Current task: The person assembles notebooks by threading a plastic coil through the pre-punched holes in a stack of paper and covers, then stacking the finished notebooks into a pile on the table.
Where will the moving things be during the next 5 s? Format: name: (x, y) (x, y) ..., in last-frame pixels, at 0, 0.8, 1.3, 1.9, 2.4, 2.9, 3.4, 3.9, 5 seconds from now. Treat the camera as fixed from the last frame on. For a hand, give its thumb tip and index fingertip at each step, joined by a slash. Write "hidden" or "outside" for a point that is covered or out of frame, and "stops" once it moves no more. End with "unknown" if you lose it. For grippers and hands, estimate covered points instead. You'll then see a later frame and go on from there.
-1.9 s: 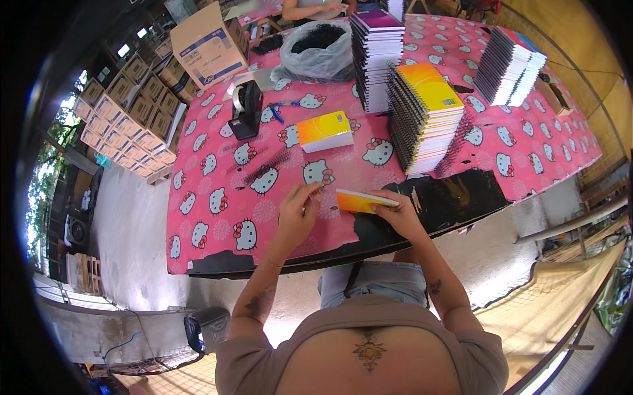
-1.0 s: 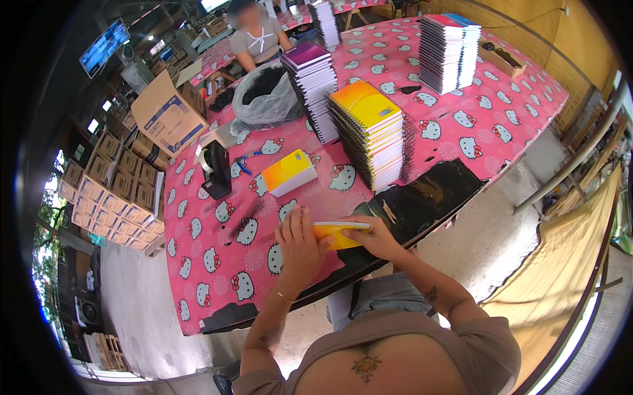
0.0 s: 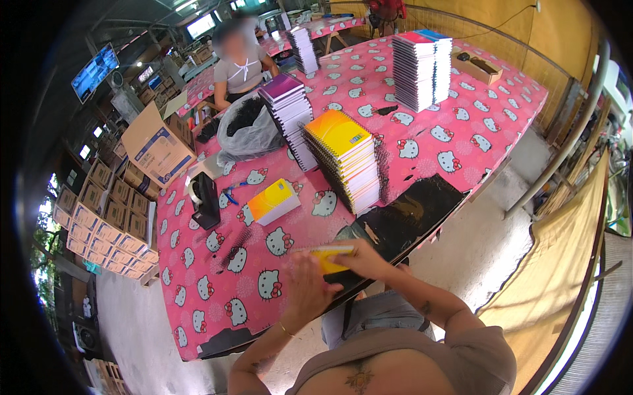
yellow-orange notebook: (328, 259) (336, 258) (330, 257) (327, 259) (330, 258) (330, 260) (318, 245) (342, 124) (338, 131)
yellow-orange notebook: (271, 199) (271, 199) (271, 199) (271, 199) (271, 199) (271, 199) (271, 199) (273, 199) (329, 246)
black plastic spiral coil: (293, 255) (295, 261) (313, 256) (317, 255) (328, 254) (322, 251) (317, 243) (330, 136) (321, 143)
left hand: (336, 281)/(308, 253) (335, 270)/(320, 249) (334, 264)/(303, 238) (345, 274)/(316, 245) (328, 261)/(320, 244) (326, 263)/(324, 254) (320, 256)/(315, 245) (289, 194)/(287, 184) (251, 235)/(242, 227)
right hand: (328, 260)/(320, 249) (335, 261)/(329, 254) (327, 262)/(321, 254) (330, 267)/(323, 258) (327, 267)/(323, 258) (344, 253)/(341, 251) (329, 246)/(326, 223) (351, 120)/(346, 105) (332, 250)/(332, 236)

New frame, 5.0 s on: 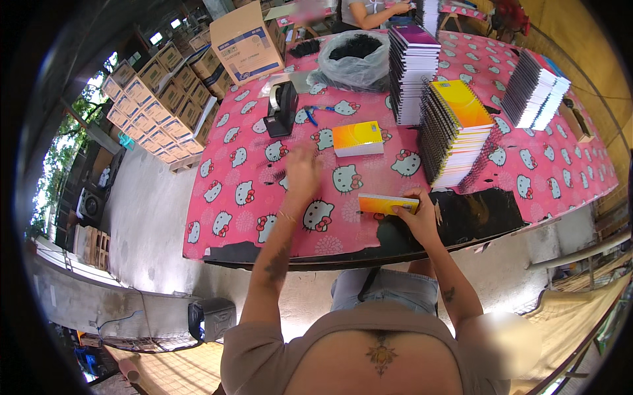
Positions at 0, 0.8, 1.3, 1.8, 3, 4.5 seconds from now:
yellow-orange notebook: (387, 204) (384, 207) (385, 212) (399, 208) (371, 207) (389, 214)
black plastic spiral coil: (284, 176) (335, 198) (333, 192) (358, 181) (358, 195) (387, 209)
left hand: (322, 159)/(316, 147) (351, 202)/(353, 194) (354, 205)/(359, 192) (386, 222)/(374, 183) (384, 235)/(376, 196) (388, 216)/(388, 199)
right hand: (396, 209)/(402, 196) (395, 211)/(390, 200) (394, 214)/(390, 206) (402, 211)/(401, 200) (375, 213)/(372, 203) (380, 223)/(379, 214)

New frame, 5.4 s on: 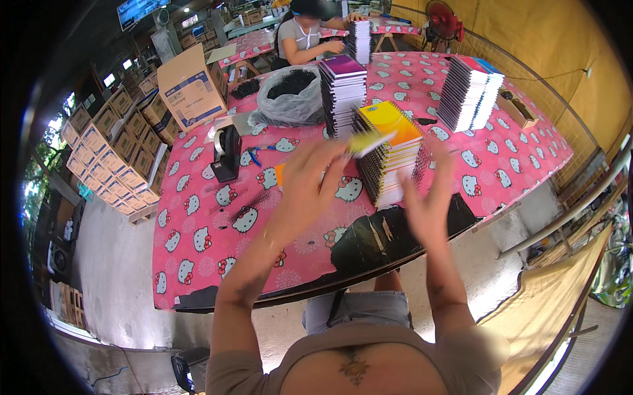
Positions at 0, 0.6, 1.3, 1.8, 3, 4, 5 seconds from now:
yellow-orange notebook: (364, 145) (395, 120) stops
yellow-orange notebook: (283, 173) (283, 173) (343, 227) (334, 232) (332, 236) (337, 240) (340, 237)
black plastic spiral coil: (361, 172) (379, 126) stops
black plastic spiral coil: hidden hidden hidden (253, 211) (279, 234) (296, 220) (326, 231)
left hand: (343, 163)/(344, 146) (359, 140)/(363, 128) (304, 206)/(304, 196) (279, 212)/(276, 201) (297, 236)/(299, 225) (329, 244)/(310, 212) (346, 250)/(330, 216)
right hand: (404, 173)/(429, 142) (437, 150)/(448, 126) (350, 231)/(353, 222) (341, 235)/(338, 227) (341, 238)/(340, 231) (343, 238)/(343, 233) (332, 245)/(329, 238)

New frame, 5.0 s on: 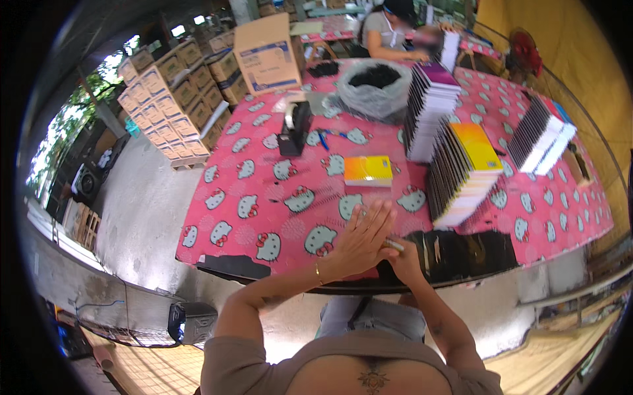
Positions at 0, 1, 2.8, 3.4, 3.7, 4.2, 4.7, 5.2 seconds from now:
yellow-orange notebook: (390, 245) (388, 251) (478, 146) stops
yellow-orange notebook: (368, 168) (368, 168) (366, 167) (385, 236) (384, 236) (386, 237) stops
black plastic spiral coil: (378, 235) (389, 239) (464, 146) stops
left hand: (393, 260)/(389, 223) (387, 247)/(389, 240) (358, 189)/(366, 176) (349, 213)/(346, 199) (348, 224)/(350, 215) (353, 227)/(354, 220) (357, 225)/(358, 216) (373, 235)/(371, 210)
right hand: (380, 251)/(379, 243) (405, 251)/(403, 244) (413, 240)/(415, 213) (393, 241)/(393, 234) (393, 241)/(393, 231) (394, 241)/(392, 233) stops

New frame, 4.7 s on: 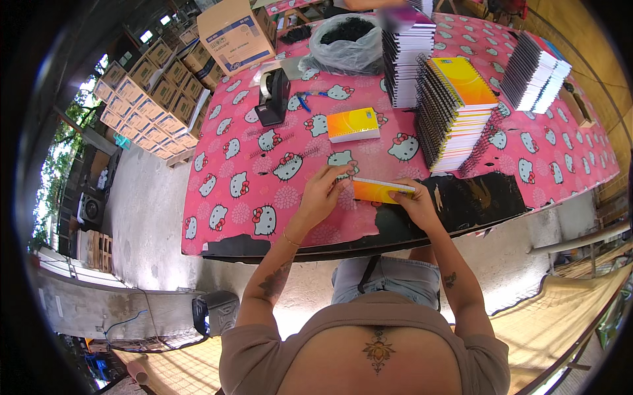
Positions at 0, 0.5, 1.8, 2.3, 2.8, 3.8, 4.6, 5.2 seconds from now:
yellow-orange notebook: (381, 192) (383, 195) (388, 198) (374, 194) (390, 197) (410, 143) (465, 78) (462, 76)
yellow-orange notebook: (352, 122) (352, 122) (352, 122) (352, 122) (352, 122) (352, 122) (352, 122) (387, 184)
black plastic spiral coil: (331, 175) (337, 173) (349, 184) (371, 184) (383, 191) hidden (448, 80) (445, 79)
left hand: (347, 182)/(347, 173) (366, 190)/(360, 164) (392, 221)/(382, 178) (396, 225)/(392, 193) (390, 198)/(389, 187) (395, 149)/(405, 135) (429, 85)/(436, 75) (369, 177)/(376, 168)
right hand: (390, 194)/(388, 186) (390, 196)/(389, 189) (382, 203)/(378, 192) (384, 197)/(380, 190) (385, 202)/(383, 194) (446, 165)/(460, 146) (496, 104)/(500, 85) (400, 196)/(406, 174)

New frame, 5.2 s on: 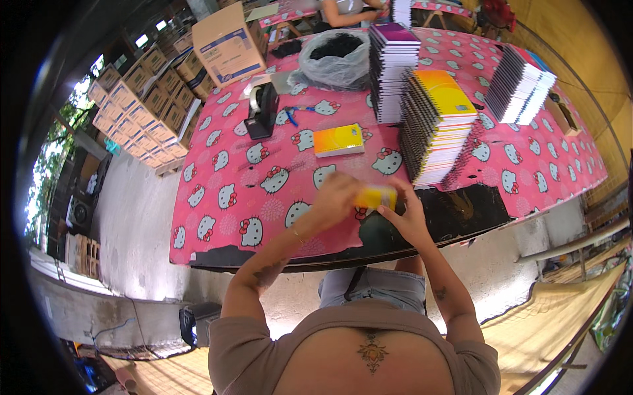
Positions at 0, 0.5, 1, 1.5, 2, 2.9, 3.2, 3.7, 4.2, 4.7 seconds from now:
yellow-orange notebook: (371, 197) (366, 203) (365, 204) (367, 205) (375, 214) (367, 219) (366, 219) (383, 217) (374, 206) (370, 206)
black plastic spiral coil: (277, 171) (290, 175) (311, 195) (299, 187) (319, 188) (310, 192) (319, 197) (343, 205) (361, 191) (366, 201)
left hand: (353, 191)/(360, 182) (315, 182)/(314, 174) (329, 196)/(329, 191) (346, 200)/(344, 176) (359, 212)/(348, 176) (350, 206)/(349, 185) (356, 212)/(343, 171) (377, 224)/(369, 181) (379, 232)/(368, 189) (362, 209)/(360, 188)
right hand: (383, 209)/(389, 188) (374, 205)/(373, 195) (373, 207)/(371, 198) (376, 207)/(375, 198) (377, 210)/(376, 202) (379, 215)/(378, 204) (371, 213)/(371, 203) (374, 215)/(373, 206) (376, 208)/(375, 198) (365, 209)/(360, 199)

